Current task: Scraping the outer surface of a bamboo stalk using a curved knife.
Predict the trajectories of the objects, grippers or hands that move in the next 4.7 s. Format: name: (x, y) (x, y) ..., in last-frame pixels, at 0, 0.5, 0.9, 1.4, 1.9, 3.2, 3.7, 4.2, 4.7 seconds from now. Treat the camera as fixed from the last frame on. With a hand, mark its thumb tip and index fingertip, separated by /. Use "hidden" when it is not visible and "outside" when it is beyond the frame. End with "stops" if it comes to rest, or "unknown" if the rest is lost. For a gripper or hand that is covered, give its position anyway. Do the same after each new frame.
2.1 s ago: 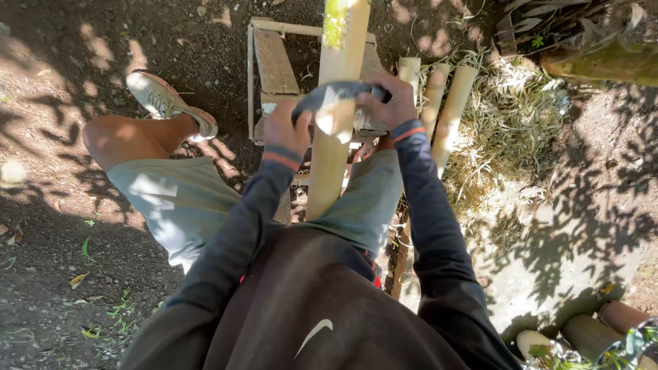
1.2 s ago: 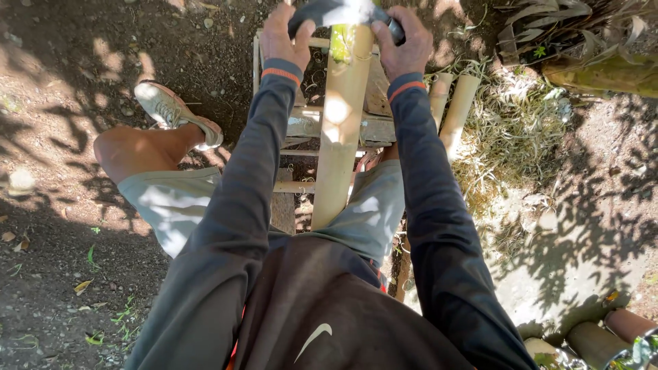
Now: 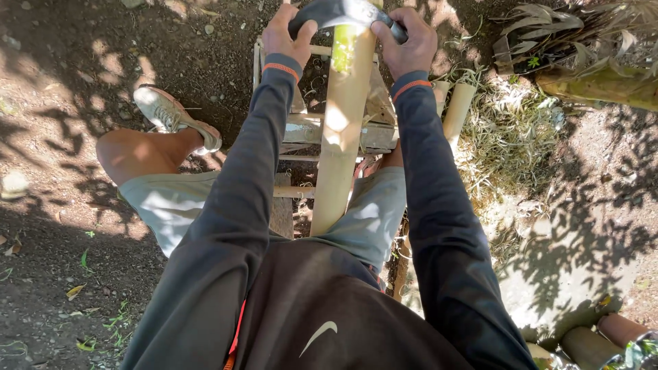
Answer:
curved knife: (350, 12) (346, 78) (348, 37) (343, 13) (341, 62) (367, 19) (371, 99) (372, 24) (370, 21)
left hand: (310, 23)/(299, 19) (309, 90)/(301, 86) (309, 48)/(304, 42) (308, 25)/(297, 15) (308, 75)/(298, 64) (324, 16)/(311, 8) (321, 95)/(315, 101) (325, 31)/(324, 30) (326, 23)/(321, 19)
right hand: (375, 23)/(392, 20) (372, 92)/(382, 89) (381, 52)/(391, 50) (370, 29)/(387, 25) (368, 80)/(383, 76) (367, 36)/(399, 44) (368, 111)/(395, 116) (365, 36)/(398, 40) (363, 35)/(398, 36)

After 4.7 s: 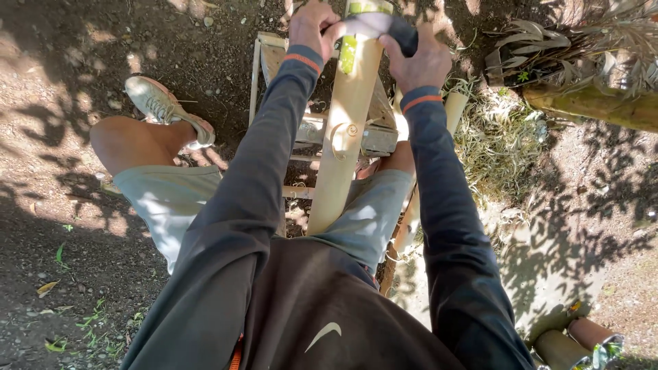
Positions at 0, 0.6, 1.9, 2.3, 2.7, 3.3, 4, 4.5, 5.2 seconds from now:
curved knife: (387, 25) (374, 114) (381, 95) (383, 47) (386, 7) (377, 95) (435, 59) (400, 60) (455, 85)
bamboo stalk with green patch: (347, 119) (347, 119) (347, 119) (347, 119) (347, 119) (347, 119) (349, 111) (344, 100) (351, 106)
left hand: (341, 22)/(337, 18) (326, 123)/(322, 124) (329, 100)/(326, 105) (329, 47)/(328, 45) (341, 10)/(332, 7) (322, 97)/(319, 106) (365, 83)/(356, 67) (374, 88)/(341, 72) (370, 148)/(386, 105)
right hand: (380, 39)/(414, 42) (368, 125)/(397, 123) (374, 107)/(405, 107) (376, 60)/(411, 62) (378, 18)/(417, 8) (370, 107)/(400, 107) (427, 76)/(419, 87) (397, 77)/(396, 91) (453, 101)/(444, 109)

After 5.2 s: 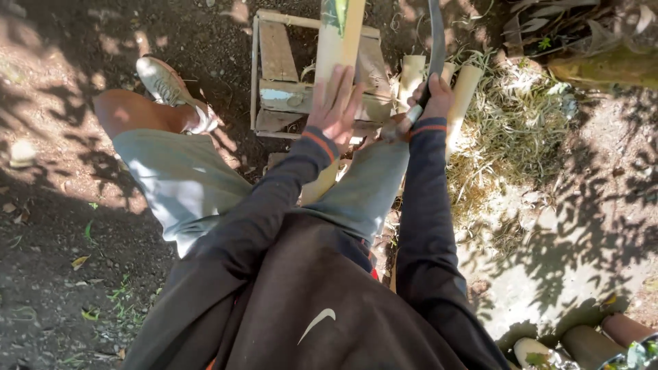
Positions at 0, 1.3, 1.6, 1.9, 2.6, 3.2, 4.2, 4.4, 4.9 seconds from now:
curved knife: (437, 57) (367, 73) (352, 47) outside outside (344, 30) outside outside (345, 26)
left hand: (350, 126)/(358, 79) (325, 86)/(322, 58) (316, 52)/(310, 50) outside outside (307, 40)/(298, 37) outside (307, 14)/(299, 2) (307, 41)/(298, 35)
right hand: (436, 73)/(429, 83) (374, 88)/(389, 94) (360, 59)/(368, 47) (373, 1)/outside outside (366, 50)/(379, 45) outside (369, 17)/(380, 11) (367, 41)/(380, 29)

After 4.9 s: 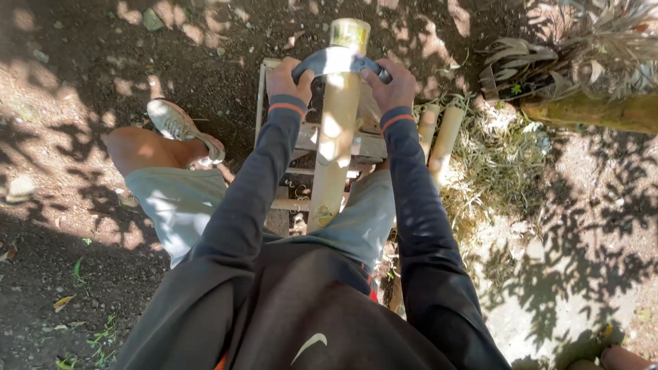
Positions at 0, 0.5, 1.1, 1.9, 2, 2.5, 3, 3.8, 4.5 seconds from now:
curved knife: (344, 60) (342, 20) (342, 69) (343, 17) (342, 19) (339, 75) (341, 38) (336, 62) (344, 20)
left hand: (310, 72)/(301, 66) (310, 32)/(298, 23) (307, 80)/(297, 74) (310, 32)/(299, 30) (311, 34)/(300, 26) (305, 89)/(296, 81) (304, 55)/(298, 51) (304, 75)/(295, 72) (309, 33)/(303, 30)
right hand: (364, 73)/(376, 64) (364, 33)/(380, 22) (362, 84)/(377, 76) (363, 30)/(377, 22) (361, 34)/(375, 29) (358, 87)/(371, 82) (362, 47)/(372, 40) (356, 74)/(369, 66) (366, 31)/(382, 22)

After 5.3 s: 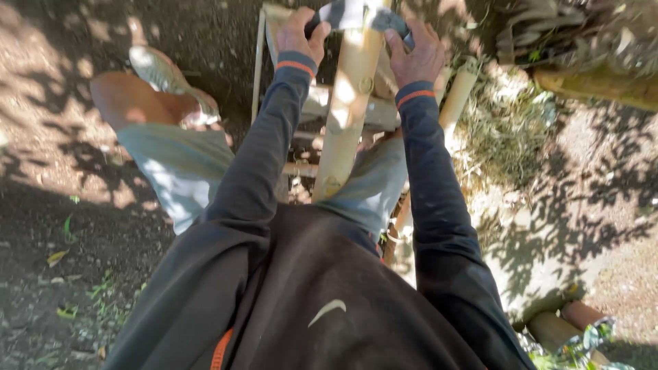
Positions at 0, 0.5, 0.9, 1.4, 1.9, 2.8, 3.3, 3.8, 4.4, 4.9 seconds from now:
curved knife: (362, 13) (350, 124) (344, 158) (448, 120) (429, 106) (416, 86) (418, 100) (414, 102) (406, 19) outside
bamboo stalk with green patch: (347, 99) (347, 99) (347, 99) (347, 93) (346, 92) (339, 89) (332, 81) (332, 88) (339, 103) (339, 103)
left hand: (326, 28)/(316, 19) (317, 133)/(307, 131) (313, 164)/(304, 154) (331, 161)/(319, 143) (339, 179)/(332, 162) (344, 168)/(317, 145) (342, 165)/(310, 135) (320, 213)/(304, 199) (306, 40)/(308, 29) outside
right hand: (388, 32)/(404, 24) (375, 139)/(384, 137) (362, 174)/(359, 170) (436, 142)/(425, 148) (425, 132)/(417, 126) (417, 108)/(410, 115) (413, 120)/(403, 126) (417, 126)/(400, 130) (418, 42)/(415, 52) outside

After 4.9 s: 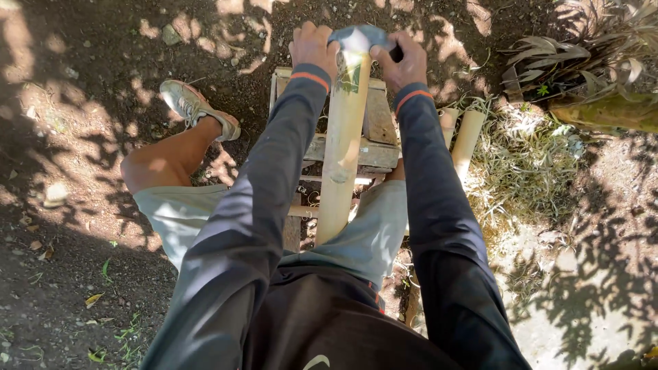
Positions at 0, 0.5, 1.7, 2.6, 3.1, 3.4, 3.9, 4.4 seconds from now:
curved knife: (370, 37) (370, 54) (370, 49) (365, 89) (368, 47) (366, 64) (362, 126) (367, 77)
left hand: (336, 44)/(329, 37) (336, 63)/(329, 53) (331, 61)/(326, 53) (327, 108)/(319, 101) (331, 59)/(326, 47) (326, 74)/(321, 63) (324, 137)/(321, 136) (327, 89)/(325, 77)
right hand: (374, 50)/(388, 52) (371, 70)/(383, 64) (370, 63)/(387, 71) (365, 96)/(386, 99) (368, 62)/(393, 77) (364, 77)/(389, 92) (362, 134)/(389, 142) (361, 91)/(387, 90)

